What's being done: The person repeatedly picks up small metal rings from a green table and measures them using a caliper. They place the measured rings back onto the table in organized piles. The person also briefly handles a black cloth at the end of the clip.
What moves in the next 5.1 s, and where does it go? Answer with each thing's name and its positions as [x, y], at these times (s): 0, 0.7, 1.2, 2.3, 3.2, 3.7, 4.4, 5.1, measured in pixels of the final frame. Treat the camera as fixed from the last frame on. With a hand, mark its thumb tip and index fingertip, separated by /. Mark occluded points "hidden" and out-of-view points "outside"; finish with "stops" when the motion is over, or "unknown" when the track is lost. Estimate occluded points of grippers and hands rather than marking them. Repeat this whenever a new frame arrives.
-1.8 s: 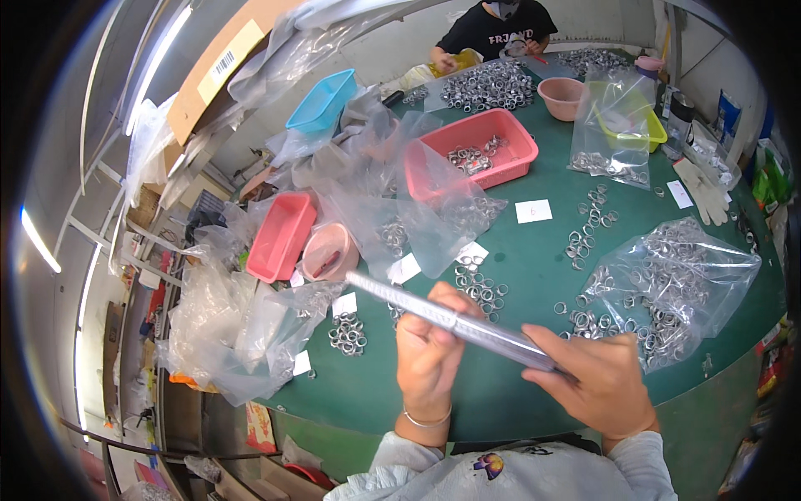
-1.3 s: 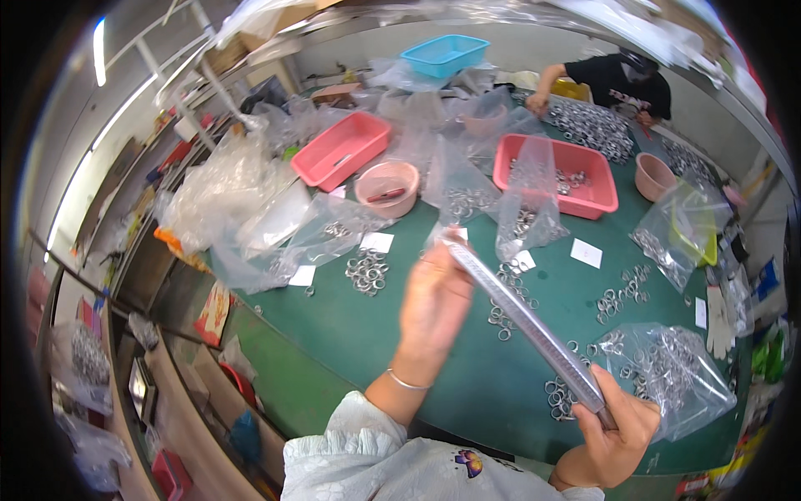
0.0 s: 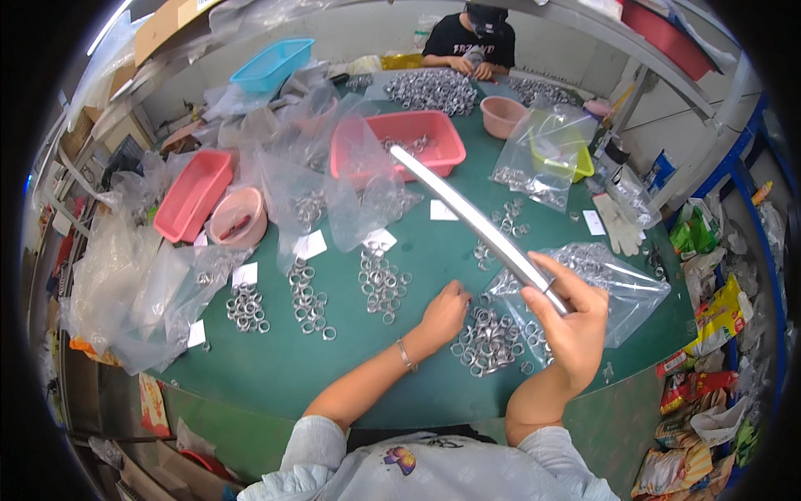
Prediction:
tapered metal ring sizing stick: [486, 229] [436, 289] [420, 278] [403, 306] [395, 306] [395, 309] [397, 315] [391, 274]
small silver ring: hidden [293, 241] [298, 245] [383, 306] [378, 309] [380, 312] [382, 317] [367, 272]
left hand: [466, 313]/[470, 293] [273, 250]/[285, 226] [314, 272]/[315, 238] [387, 331]/[386, 285] [383, 333]/[382, 288] [383, 340]/[385, 291] [384, 347]/[384, 294] [373, 289]/[368, 257]
right hand: [522, 292]/[535, 256] [501, 338]/[502, 295] [488, 332]/[492, 289] [481, 339]/[477, 295] [469, 337]/[463, 290] [469, 335]/[462, 293] [469, 342]/[460, 301] [451, 323]/[449, 284]

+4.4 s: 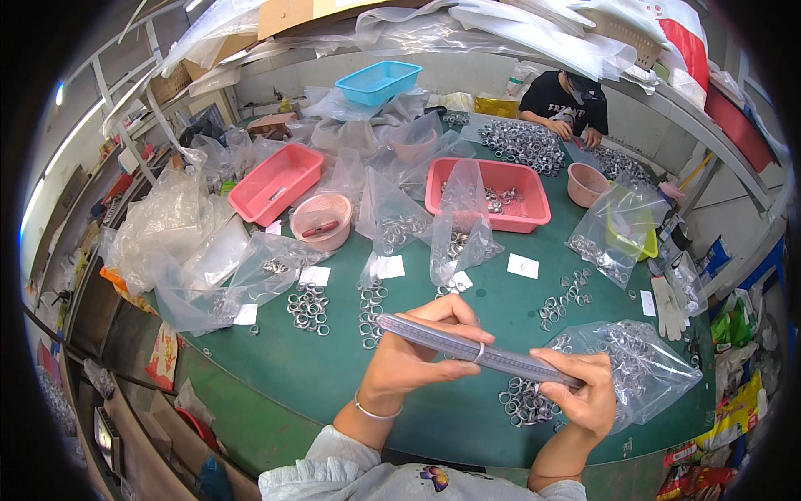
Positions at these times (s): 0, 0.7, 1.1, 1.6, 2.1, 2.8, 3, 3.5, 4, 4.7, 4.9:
tapered metal ring sizing stick: [482, 354] [485, 316] [507, 345] [538, 326] [521, 349] [493, 350] [497, 356] [485, 371] [479, 367] [512, 341] [556, 344]
small silver ring: [479, 353] [467, 312] [325, 264] [415, 279] [450, 309] [494, 341] [499, 350] [489, 368] [482, 368] [377, 301] [389, 292]
left hand: [473, 380]/[487, 334] [477, 327]/[478, 298] [334, 262]/[353, 261] [420, 279]/[448, 254] [435, 324]/[476, 296] [489, 370]/[507, 331] [491, 375]/[504, 336] [482, 389]/[491, 349] [478, 388]/[490, 350] [389, 307]/[419, 279] [403, 299]/[414, 277]
right hand: [539, 390]/[539, 353] [528, 371]/[533, 337] [555, 388]/[563, 355] [580, 387]/[591, 354] [569, 398]/[579, 362] [549, 398]/[557, 358] [553, 400]/[563, 360] [546, 407]/[548, 368] [538, 402]/[540, 364] [558, 395]/[569, 357] [588, 399]/[603, 363]

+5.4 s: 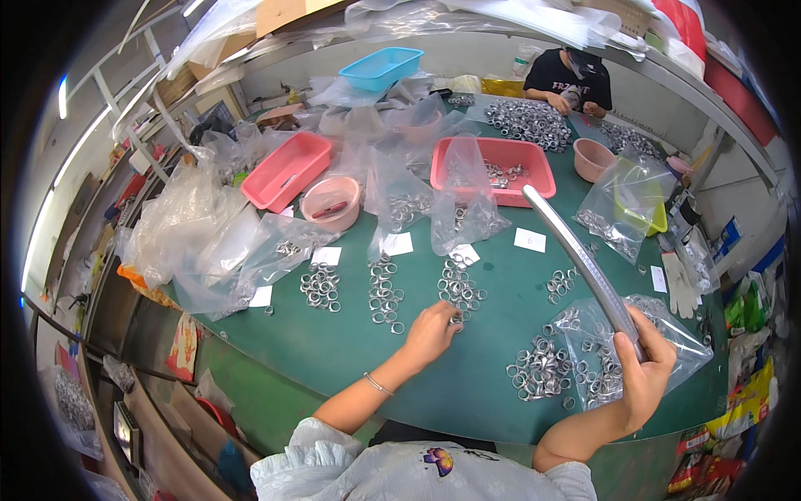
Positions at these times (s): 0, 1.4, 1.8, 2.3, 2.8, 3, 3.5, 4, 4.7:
tapered metal ring sizing stick: [589, 268] [606, 256] [584, 258] [580, 263] [561, 263] [543, 270] [523, 283] [494, 285] [472, 315]
small silver ring: [456, 319] [274, 315] stops
small silver ring: hidden hidden hidden [529, 346] [491, 258] [455, 242] [436, 236] [497, 286] [490, 315]
left hand: [459, 328]/[459, 316] [342, 305]/[331, 291] [525, 353]/[535, 331] [524, 352]/[534, 340] [487, 261]/[490, 243] [450, 244]/[456, 227] [421, 239]/[433, 225] [492, 296]/[498, 270] [494, 343]/[500, 299]
right hand: [618, 336]/[628, 309] [632, 330]/[641, 307] [613, 323]/[625, 300] [603, 320]/[619, 298] [591, 315]/[602, 295] [577, 319]/[588, 296] [564, 326]/[575, 303] [538, 334]/[552, 301] [531, 359]/[538, 322]

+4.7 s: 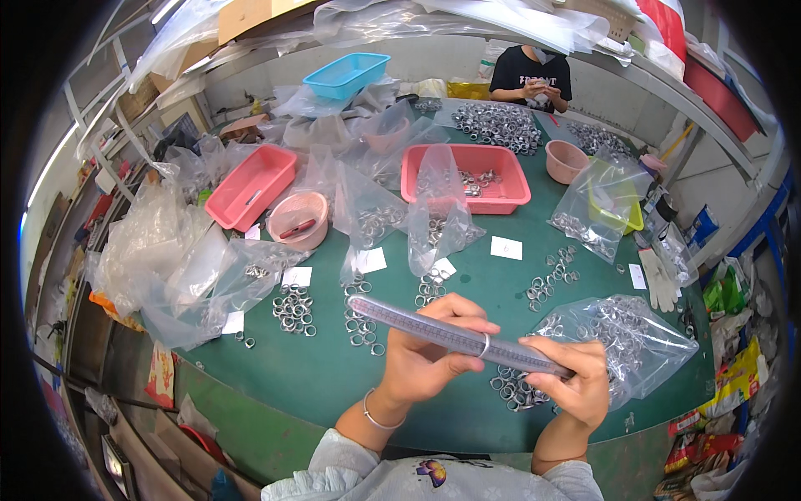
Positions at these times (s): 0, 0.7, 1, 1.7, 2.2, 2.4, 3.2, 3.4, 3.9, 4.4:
tapered metal ring sizing stick: [461, 339] [458, 331] [459, 319] [473, 314] [461, 305] [451, 339] [486, 328] [540, 284] [574, 273] [536, 317]
small silver ring: [484, 346] [478, 339] [475, 328] [480, 314] [449, 299] [357, 299] hidden hidden hidden hidden
small silver ring: hidden hidden hidden hidden hidden hidden hidden hidden [525, 323] [438, 275]
left hand: [491, 375]/[492, 327] [486, 364]/[487, 322] [476, 348]/[486, 312] [472, 325]/[492, 304] [449, 308]/[468, 293] [345, 301]/[368, 283] [350, 338]/[339, 319] [459, 369]/[461, 348] [531, 333]/[529, 316] [419, 273]/[436, 258]
right hand: [525, 380]/[529, 341] [516, 370]/[520, 333] [513, 374]/[525, 333] [514, 375]/[534, 338] [505, 363]/[515, 332] [503, 381]/[508, 353] [531, 370]/[539, 344] [572, 338]/[579, 317] [592, 323]/[602, 305] [581, 362]/[587, 334]

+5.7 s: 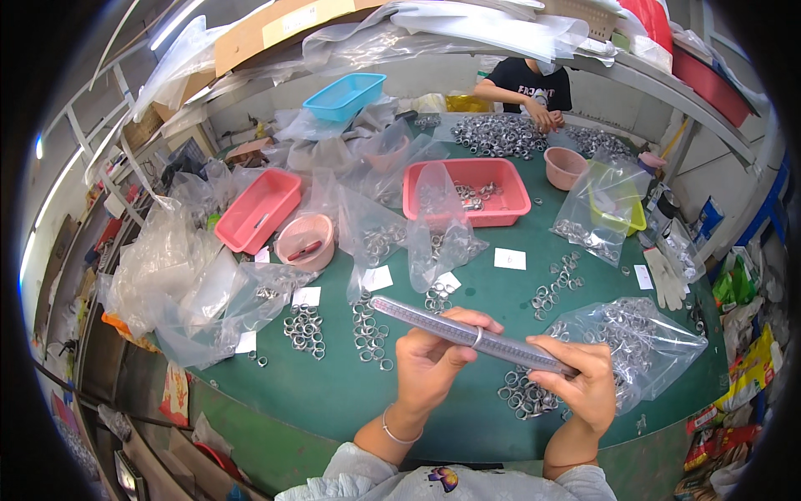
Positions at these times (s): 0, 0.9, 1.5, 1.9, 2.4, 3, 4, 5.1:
small silver ring: [477, 337] [480, 347] [476, 343] [480, 342] [483, 343] [482, 345] [477, 338] [452, 342]
left hand: [478, 357]/[485, 322] [486, 370]/[489, 331] [476, 367]/[480, 329] [477, 365]/[482, 331] [476, 367]/[484, 330] [476, 368]/[481, 331] [472, 357]/[481, 325] [464, 346]/[477, 323]
right hand: [529, 379]/[536, 340] [533, 385]/[538, 347] [526, 396]/[539, 356] [533, 402]/[548, 360] [535, 405]/[552, 362] [533, 404]/[549, 361] [530, 395]/[549, 354] [521, 374]/[528, 345]

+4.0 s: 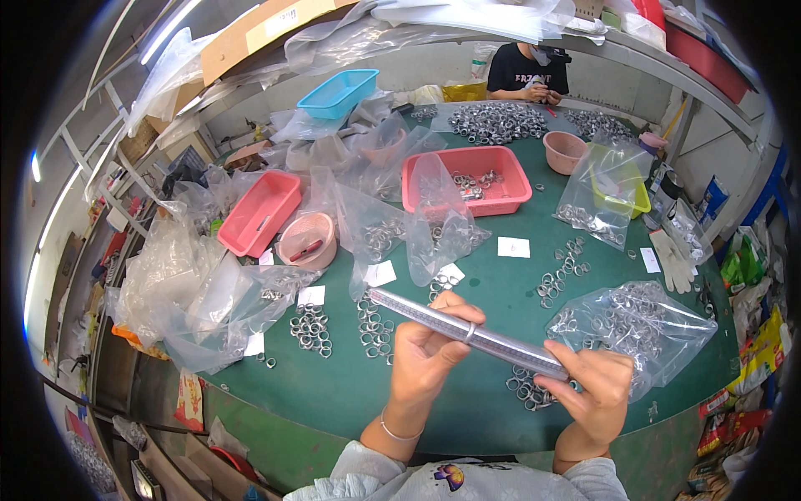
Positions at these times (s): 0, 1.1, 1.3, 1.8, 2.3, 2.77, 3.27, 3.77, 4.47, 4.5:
tapered metal ring sizing stick: [472, 334] [469, 324] [457, 316] [534, 286] [558, 283] [547, 290] [559, 285] [563, 292] [545, 302] [541, 305]
small silver ring: [469, 332] [444, 337] [428, 325] [444, 292] [310, 350] [268, 366] [280, 363] stops
left hand: [472, 350]/[481, 316] [463, 339]/[477, 314] [434, 320]/[448, 297] [454, 288]/[470, 268] [433, 364]/[436, 355] [291, 369]/[289, 360] [459, 362]/[463, 344] [524, 363]/[532, 350] [441, 286]/[440, 272] [437, 290]/[431, 273]
right hand: [535, 387]/[553, 344] [526, 365]/[532, 335] [517, 362]/[526, 338] [570, 338]/[579, 315] [595, 336]/[602, 311] [593, 340]/[599, 314] [597, 338]/[608, 312] [589, 336]/[603, 311] [582, 347]/[595, 321] [581, 350]/[593, 323]

